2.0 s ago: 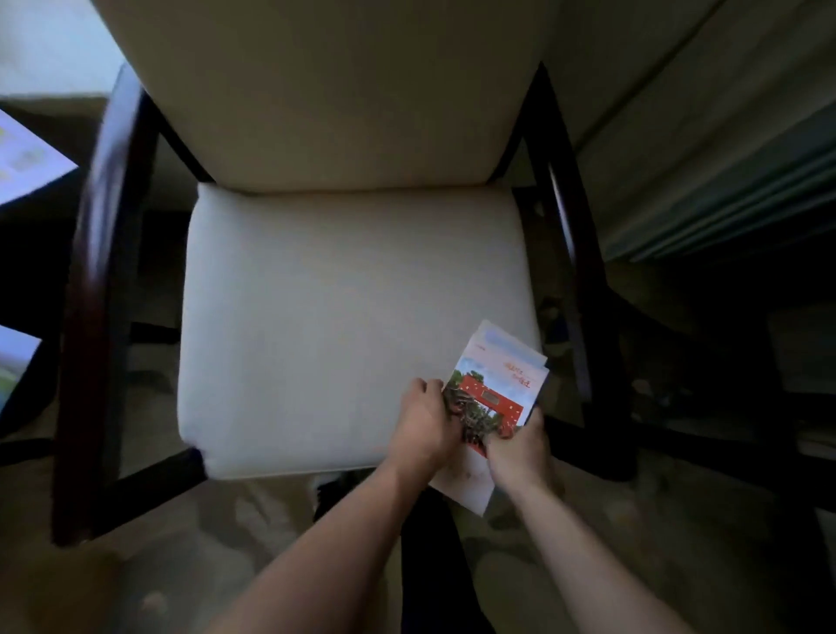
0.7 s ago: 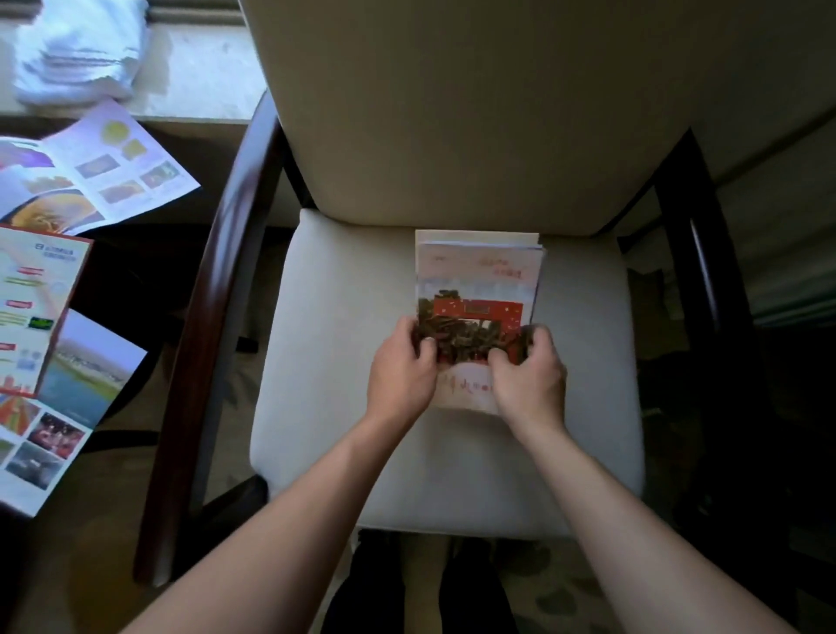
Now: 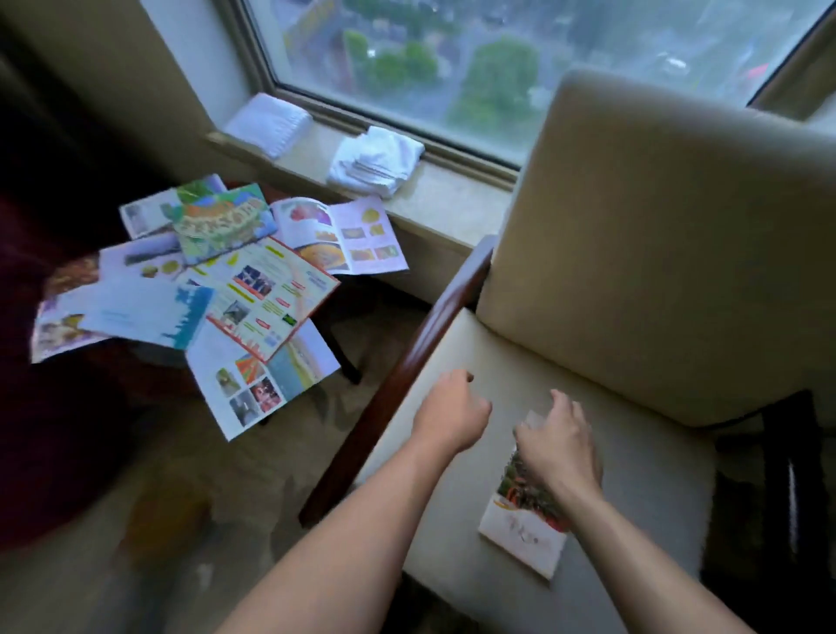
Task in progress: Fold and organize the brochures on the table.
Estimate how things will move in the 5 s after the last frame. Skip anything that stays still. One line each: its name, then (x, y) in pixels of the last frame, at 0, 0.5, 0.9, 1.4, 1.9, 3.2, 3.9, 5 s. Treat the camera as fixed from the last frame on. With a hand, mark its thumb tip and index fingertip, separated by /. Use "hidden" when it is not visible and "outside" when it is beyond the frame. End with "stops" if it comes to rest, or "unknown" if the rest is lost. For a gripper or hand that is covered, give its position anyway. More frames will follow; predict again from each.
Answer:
white and teal skyline brochure: (146, 311) (146, 311) (146, 311) (146, 311) (142, 304) (94, 231) (58, 209) (114, 221)
green cartoon brochure: (222, 222) (222, 222) (222, 222) (222, 222) (222, 222) (222, 222) (222, 222) (254, 237)
left hand: (482, 398)/(465, 374) (184, 304)/(177, 292) (73, 295)/(69, 287) (102, 290)/(84, 287) (138, 303)/(107, 284) (98, 216)/(63, 219) (102, 211)/(62, 219) (143, 231)/(99, 209)
right hand: (525, 422)/(554, 392) (234, 302)/(261, 268) (144, 286)/(174, 265) (206, 242)/(220, 228) (167, 301)/(180, 289) (138, 226)/(139, 233) (86, 220)/(97, 222) (246, 218)/(270, 205)

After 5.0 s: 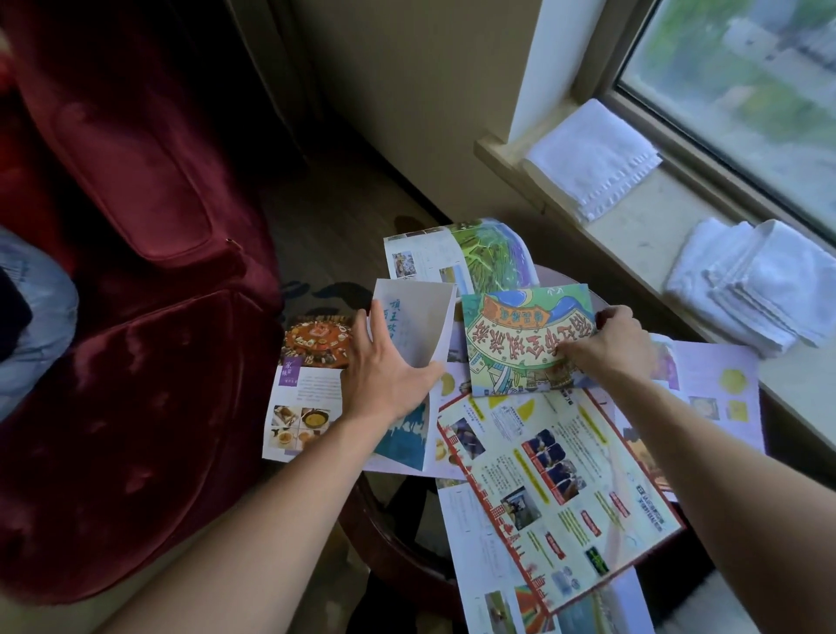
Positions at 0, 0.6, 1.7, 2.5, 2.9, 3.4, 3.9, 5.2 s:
white and teal skyline brochure: (415, 353) (421, 356) (441, 390) (449, 389) (475, 439) (463, 488) (483, 485) (434, 571)
green cartoon brochure: (529, 339) (587, 311) (543, 424) (510, 432) (542, 467) (512, 510) (513, 504) (512, 526)
red fire safety brochure: (559, 481) (559, 481) (559, 481) (559, 481) (559, 481) (559, 481) (565, 482) (486, 472)
left hand: (441, 365)/(379, 300) (452, 362)/(380, 301) (467, 408)/(415, 322) (501, 394)/(423, 327) (447, 404)/(419, 367) (437, 453)/(419, 400) (469, 471)/(473, 416) (467, 414)/(465, 395)
right hand: (555, 341)/(591, 326) (629, 324)/(632, 292) (573, 380)/(558, 342) (514, 346)/(542, 328) (509, 395)/(537, 380) (518, 442)/(567, 399) (585, 435)/(609, 418) (497, 355)/(507, 377)

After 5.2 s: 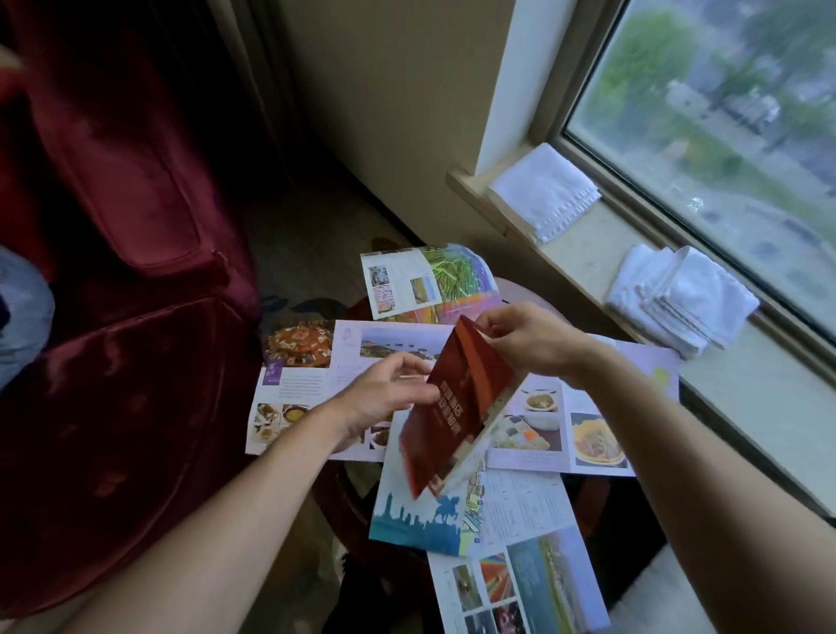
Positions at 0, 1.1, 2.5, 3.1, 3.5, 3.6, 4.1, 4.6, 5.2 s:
red fire safety brochure: (455, 405) (439, 417) (439, 484) (435, 509) stops
food brochure with crab cover: (503, 405) (503, 405) (464, 376) (487, 337) (553, 274) (623, 208) hidden hidden hidden
left hand: (439, 391)/(437, 378) (421, 405)/(414, 401) (436, 467)/(451, 412) (441, 475)/(455, 419) (354, 332)/(307, 310) (344, 305)/(299, 289) (256, 255)/(253, 255) (133, 193)/(158, 197) (312, 263)/(316, 251)
right hand: (465, 341)/(472, 356) (473, 395)/(484, 350) (523, 342)/(527, 329) (567, 240)/(544, 245) (654, 122)/(615, 130) (694, 58)/(656, 55) outside outside outside

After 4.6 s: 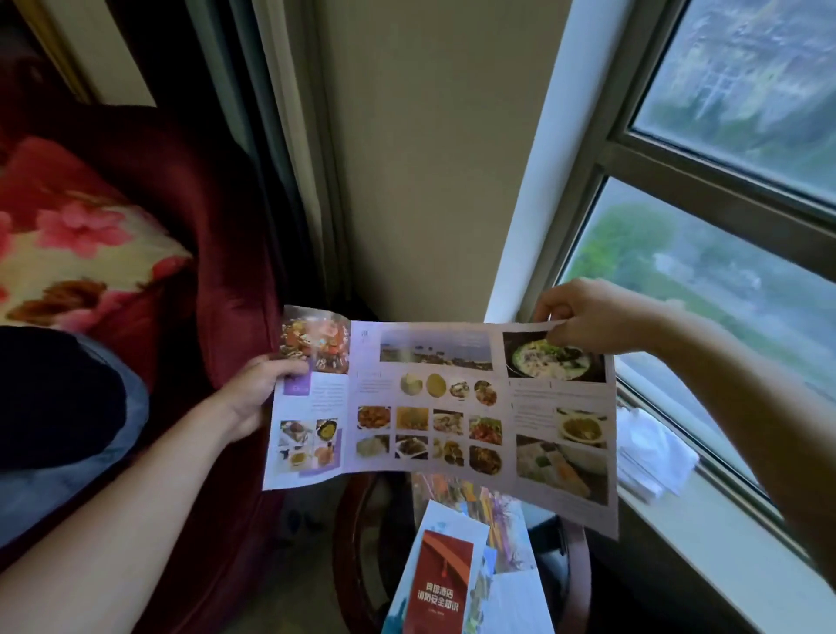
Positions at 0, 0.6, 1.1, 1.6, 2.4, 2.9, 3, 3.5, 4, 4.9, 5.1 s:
food brochure with crab cover: (451, 412) (478, 431) (471, 426) (474, 445) (455, 449) (453, 477) (451, 473) (432, 465) (454, 449) (447, 591) (447, 588)
left hand: (309, 371)/(318, 373) (383, 409)/(382, 401) (347, 423)/(375, 408) (352, 436)/(380, 419) (391, 422)/(404, 409) (426, 438)/(446, 437) (413, 431)/(432, 430) (381, 432)/(391, 424) (432, 428)/(429, 413) (430, 577)/(415, 562) (432, 579)/(417, 554)
right hand: (553, 335)/(537, 336) (551, 338)/(545, 342) (566, 367)/(547, 366) (558, 379)/(545, 379) (537, 419)/(522, 418) (481, 398)/(496, 401) (491, 419)/(507, 416) (521, 454)/(518, 450) (476, 372)/(453, 407) (480, 570)/(473, 542) (478, 569)/(474, 542)

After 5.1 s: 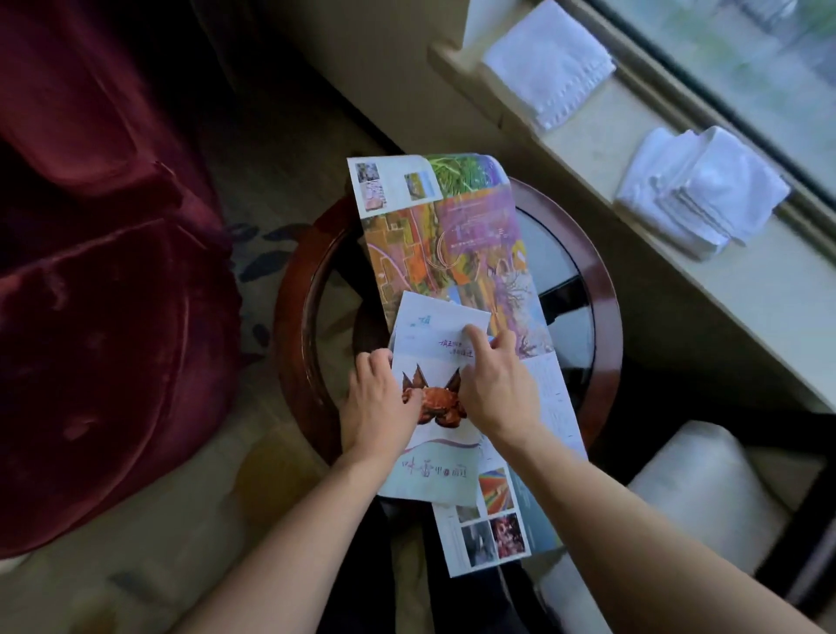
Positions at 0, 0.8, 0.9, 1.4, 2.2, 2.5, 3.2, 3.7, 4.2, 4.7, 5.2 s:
white and teal skyline brochure: (381, 394) (381, 394) (381, 394) (320, 483) (288, 478) stops
green cartoon brochure: (473, 405) (473, 405) (473, 405) (413, 406) (403, 401) stops
food brochure with crab cover: (438, 403) (439, 400) (427, 399) (367, 418) (358, 430) stops
scenic brochure with green landscape photos: (496, 314) (509, 340) (497, 338) (522, 275) (430, 106) (336, 133) (341, 128) (395, 170) (406, 266) (357, 276) (361, 253)
left hand: (417, 387)/(392, 362) (454, 354)/(489, 318) (444, 351)/(476, 312) (393, 349)/(399, 299) outside outside outside outside (320, 92)/(353, 92) (353, 156)/(366, 159) (312, 102)/(321, 108)
right hand: (477, 368)/(470, 337) (494, 245)/(504, 223) (489, 249)/(496, 225) (520, 120)/(531, 95) (507, 59)/(488, 40) (501, 184)/(492, 161) (433, 123)/(452, 153) (448, 94)/(434, 152) (447, 166)/(430, 178) (442, 183)/(445, 119) (462, 244)/(475, 237)

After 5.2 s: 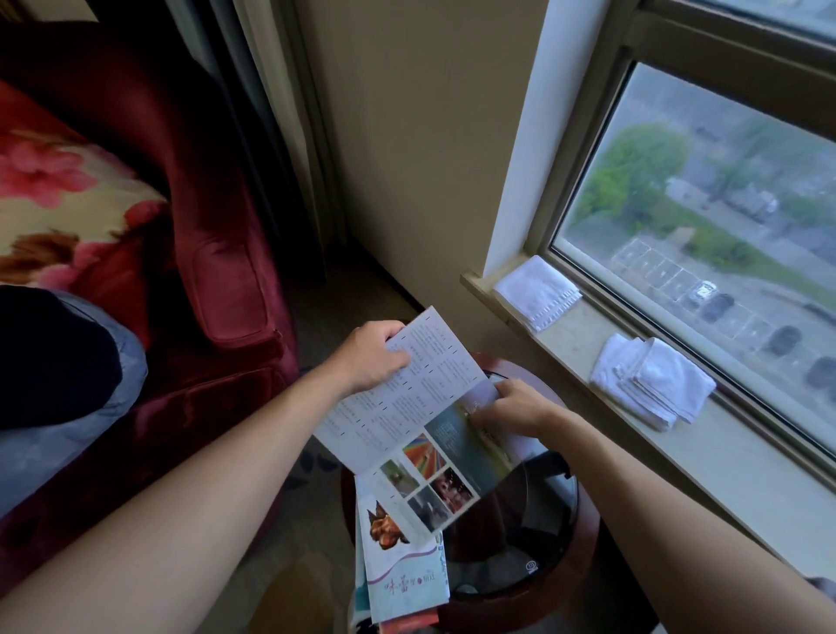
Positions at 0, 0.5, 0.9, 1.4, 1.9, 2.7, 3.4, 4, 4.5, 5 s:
white and teal skyline brochure: (361, 562) (361, 562) (361, 562) (361, 562) (361, 562) (361, 562) (361, 562) (361, 562) (357, 479) hidden
food brochure with crab cover: (400, 543) (400, 543) (400, 543) (400, 543) (400, 543) (400, 543) (400, 543) (400, 543) (391, 459) (420, 451)
scenic brochure with green landscape photos: (425, 421) (439, 441) (417, 444) (417, 420) (397, 414) (371, 439) (379, 424) (401, 538) (405, 532) (432, 470)
left hand: (410, 354)/(413, 356) (457, 384)/(462, 389) (423, 396)/(422, 400) (388, 376)/(388, 396) (391, 444)/(388, 438) (372, 474)/(376, 478) (354, 446)/(345, 437) (380, 539)/(356, 515) (388, 516)/(380, 500) (407, 473)/(409, 456)
right hand: (473, 416)/(480, 413) (492, 396)/(471, 398) (468, 387)/(463, 399) (459, 384)/(461, 396) (397, 430)/(422, 413) (399, 466)/(415, 454) (396, 420)/(393, 422) (423, 525)/(443, 503) (423, 523)/(438, 505) (449, 471)/(452, 462)

